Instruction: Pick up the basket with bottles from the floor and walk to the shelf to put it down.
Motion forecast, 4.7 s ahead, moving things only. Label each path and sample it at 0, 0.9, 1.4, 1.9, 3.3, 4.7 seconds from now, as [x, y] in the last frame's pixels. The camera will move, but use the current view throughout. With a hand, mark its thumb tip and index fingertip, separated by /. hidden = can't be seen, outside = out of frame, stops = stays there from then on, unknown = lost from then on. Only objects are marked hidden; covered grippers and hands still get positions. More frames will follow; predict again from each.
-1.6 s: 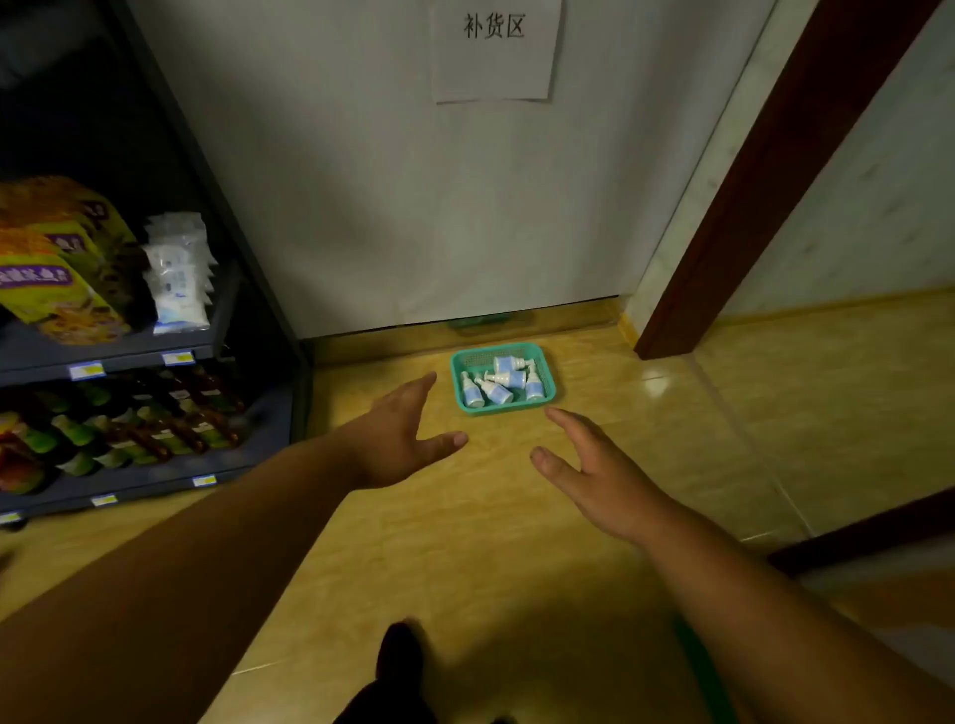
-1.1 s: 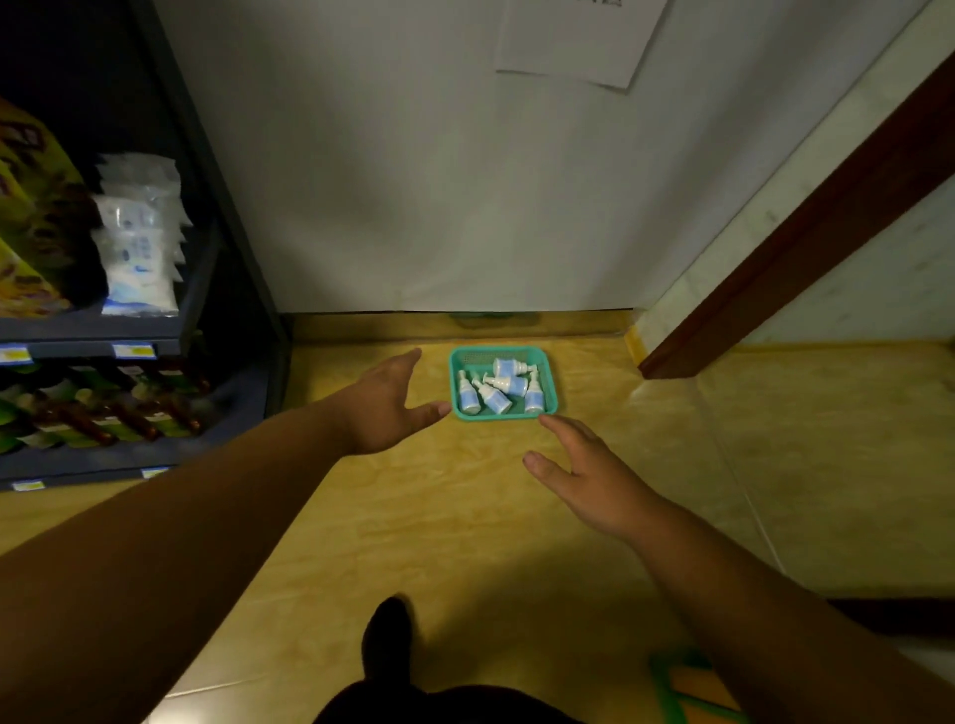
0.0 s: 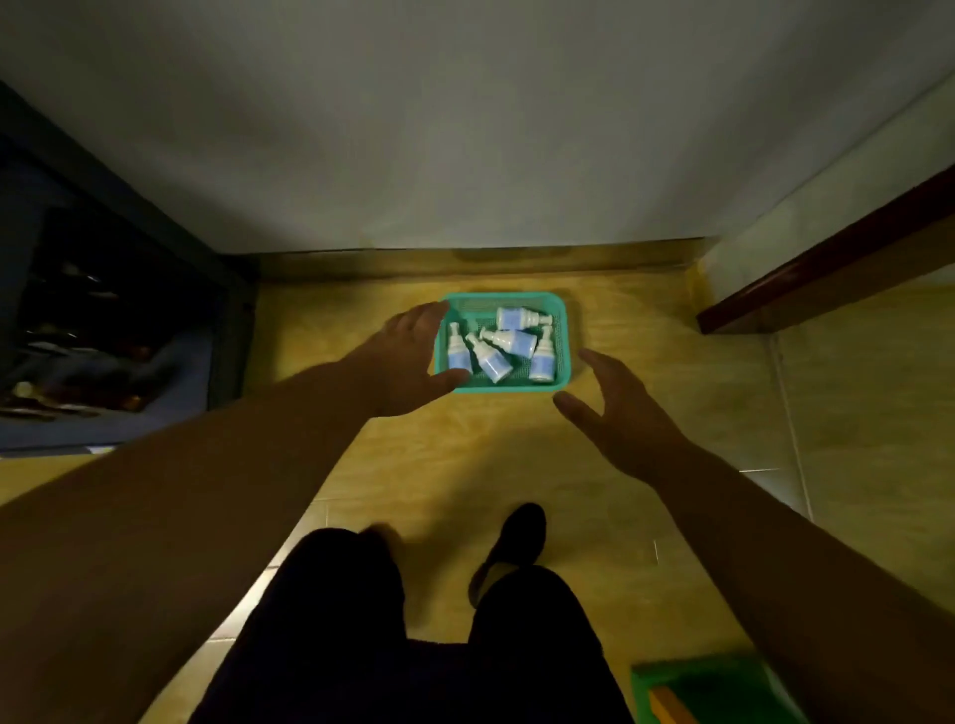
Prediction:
green plastic basket: [503, 343] [500, 343] [500, 354] [526, 346] outside outside
white pump bottle with blue label: [458, 352] [458, 356] [454, 362] [455, 334] outside outside
white pump bottle with blue label: [489, 358] [489, 360] [489, 367] [508, 358] outside outside
white pump bottle with blue label: [512, 342] [511, 343] [510, 353] [549, 346] outside outside
white pump bottle with blue label: [519, 318] [517, 321] [520, 330] [578, 311] outside outside
left hand: [467, 369]/[442, 297] [449, 355]/[426, 323] [444, 360]/[438, 357] [447, 309]/[438, 313] outside outside
right hand: [557, 395]/[582, 347] [550, 356]/[567, 334] [562, 364]/[574, 343] [626, 390]/[662, 361] unknown

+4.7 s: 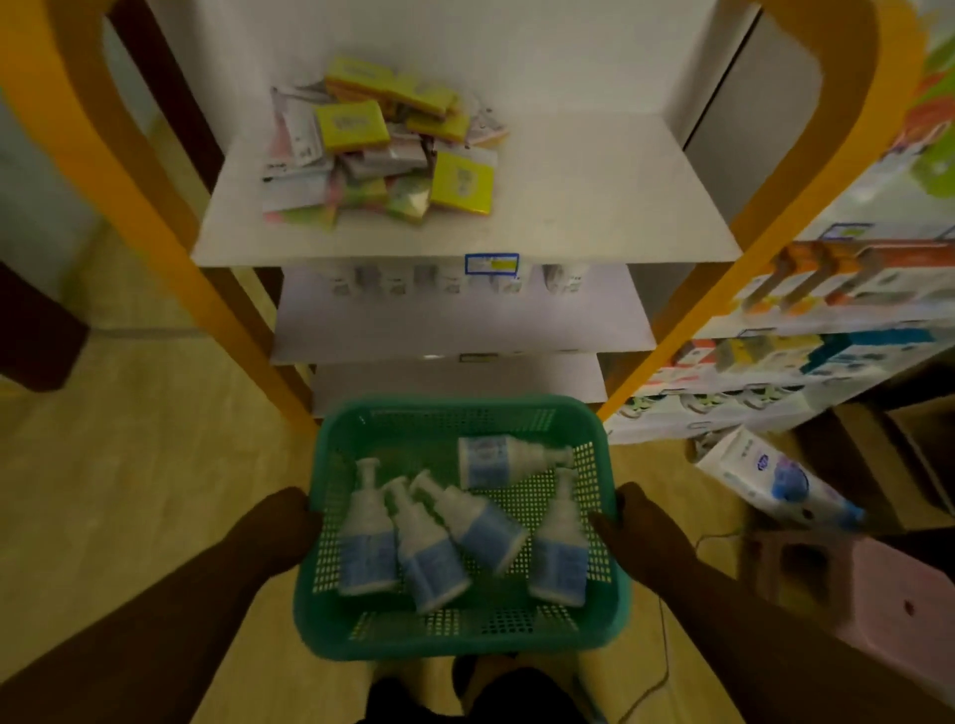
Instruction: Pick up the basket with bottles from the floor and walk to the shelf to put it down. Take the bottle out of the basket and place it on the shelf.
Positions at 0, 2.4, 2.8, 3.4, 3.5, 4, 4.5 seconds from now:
green plastic basket: [463, 525] [444, 533] stops
white pump bottle with blue label: [367, 537] [399, 546] [406, 548] [395, 525] [396, 515] [423, 470] [433, 471]
white pump bottle with blue label: [475, 524] [454, 532] stops
white pump bottle with blue label: [504, 460] [458, 498] stops
left hand: [321, 511]/[305, 524] [420, 556]/[397, 538] [412, 562]/[392, 555] [416, 546]/[382, 542] [416, 536]/[393, 527] [427, 502]/[410, 478] [433, 508]/[413, 484]
right hand: [591, 512]/[612, 510] [458, 527]/[463, 520] [458, 539]/[459, 530] [428, 521]/[428, 520] [417, 517]/[413, 518] [448, 486]/[441, 476] [440, 504]/[421, 476]

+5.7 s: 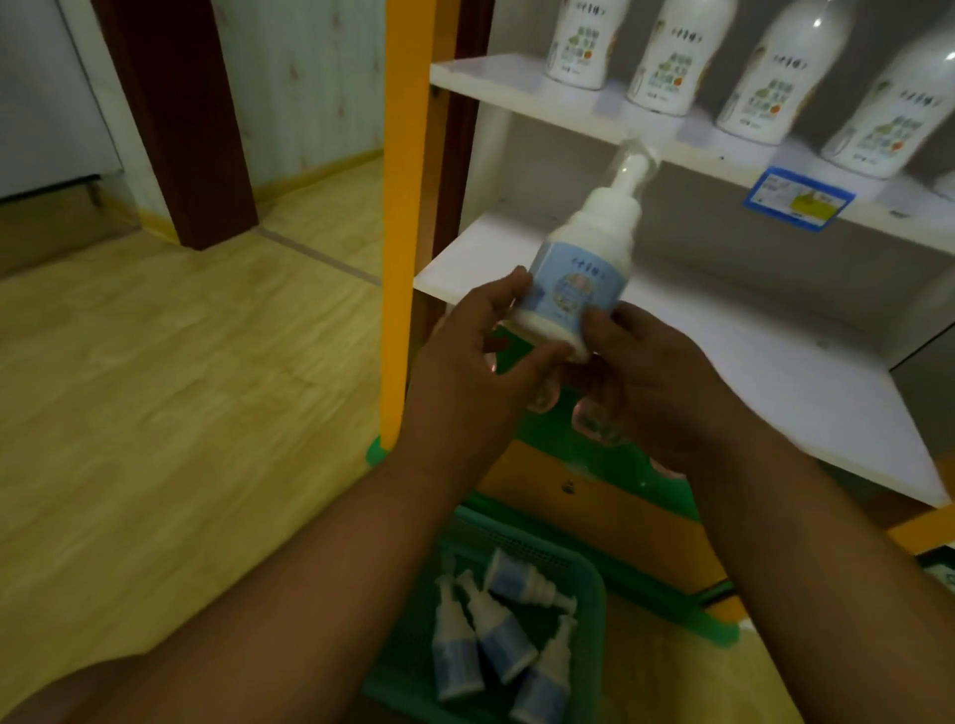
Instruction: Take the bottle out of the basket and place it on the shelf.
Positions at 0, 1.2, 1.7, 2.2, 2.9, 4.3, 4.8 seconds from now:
white pump bottle with blue label: [582, 266] [558, 243] [548, 236] [543, 233] [543, 233] hidden hidden
white pump bottle with blue label: [454, 645] [454, 645] [454, 645] [454, 645] [454, 645] [451, 639] [440, 612]
left hand: [563, 344]/[521, 273] [547, 275]/[532, 252] [536, 268]/[528, 245] [529, 262]/[526, 247] [533, 268]/[518, 240] unknown
right hand: [589, 314]/[569, 309] [555, 273]/[575, 243] [557, 267]/[565, 247] [558, 267]/[562, 243] [557, 271]/[560, 246] [455, 672]/[463, 662] [432, 645]/[438, 635]

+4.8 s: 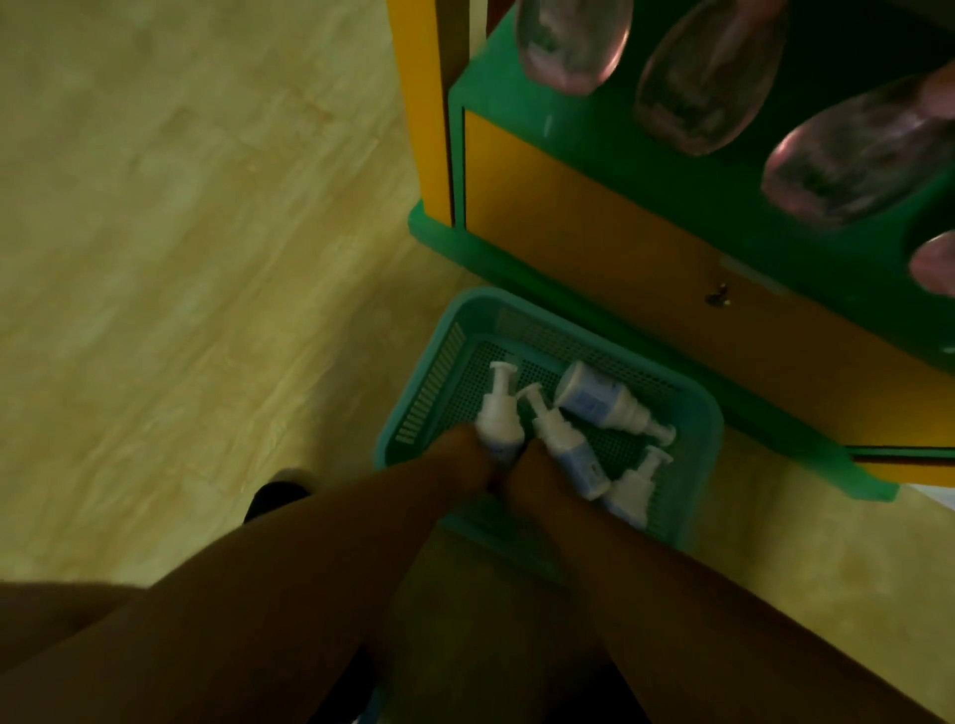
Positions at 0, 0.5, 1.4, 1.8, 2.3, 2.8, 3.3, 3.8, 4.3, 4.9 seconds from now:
white pump bottle with blue label: [500, 419] [634, 275] hidden hidden hidden outside outside outside outside hidden
right hand: [483, 467]/[493, 455] [542, 337]/[588, 284] unknown

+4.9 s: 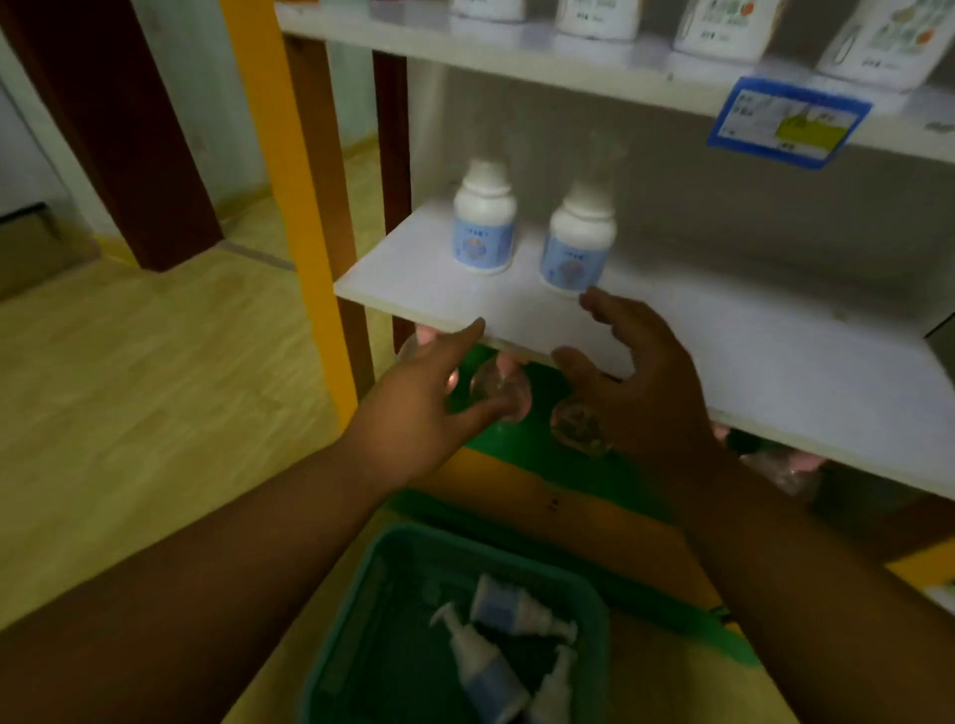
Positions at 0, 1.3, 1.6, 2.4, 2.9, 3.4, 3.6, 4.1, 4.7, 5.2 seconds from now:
white pump bottle with blue label: [485, 670] [464, 667] [461, 600] [565, 463] [631, 428] [663, 453] [670, 434] [666, 436] [751, 297] [706, 262]
left hand: [513, 405]/[481, 316] [442, 662]/[418, 583] [421, 593]/[386, 530] [547, 581]/[517, 429] [592, 522]/[530, 390] [620, 541]/[566, 410] [612, 524]/[558, 400] [618, 549]/[569, 417] [717, 340]/[705, 296] [668, 304]/[647, 284]
right hand: [564, 342]/[589, 291] [468, 716]/[475, 697] [460, 639]/[469, 612] [571, 485]/[553, 430] [638, 446]/[584, 403] [670, 463]/[584, 398] [681, 453]/[591, 397] [664, 421]/[596, 392] [726, 313]/[735, 291] [686, 296]/[704, 262]

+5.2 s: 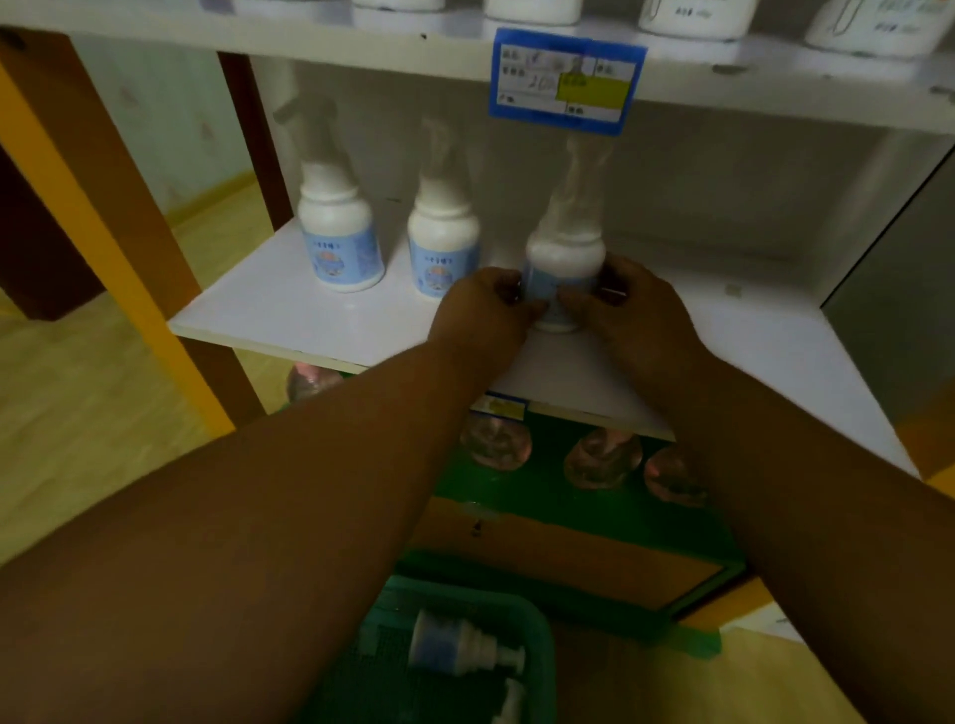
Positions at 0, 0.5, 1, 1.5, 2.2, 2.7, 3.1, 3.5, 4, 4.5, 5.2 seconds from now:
white pump bottle with blue label: [457, 646] [457, 646] [457, 646] [457, 646] [457, 646] [457, 646] [440, 648] [420, 668] [386, 667] [502, 463] [752, 341]
left hand: [544, 303]/[525, 282] [530, 301]/[522, 273] [511, 311]/[508, 272] [517, 314]/[515, 280] [382, 564]/[385, 489] outside/[398, 669] [388, 709]/[380, 626] [361, 719]/[361, 626] [358, 722]/[373, 660] [501, 582]/[486, 490] [736, 408]/[713, 364]
right hand: [558, 292]/[579, 252] [548, 299]/[580, 249] [543, 305]/[582, 237] [546, 304]/[585, 236] [422, 523]/[412, 501] [474, 699]/[475, 647] [444, 670]/[457, 640] [448, 679]/[440, 629] [420, 615]/[384, 597] [570, 558]/[553, 466] [772, 414]/[807, 349]

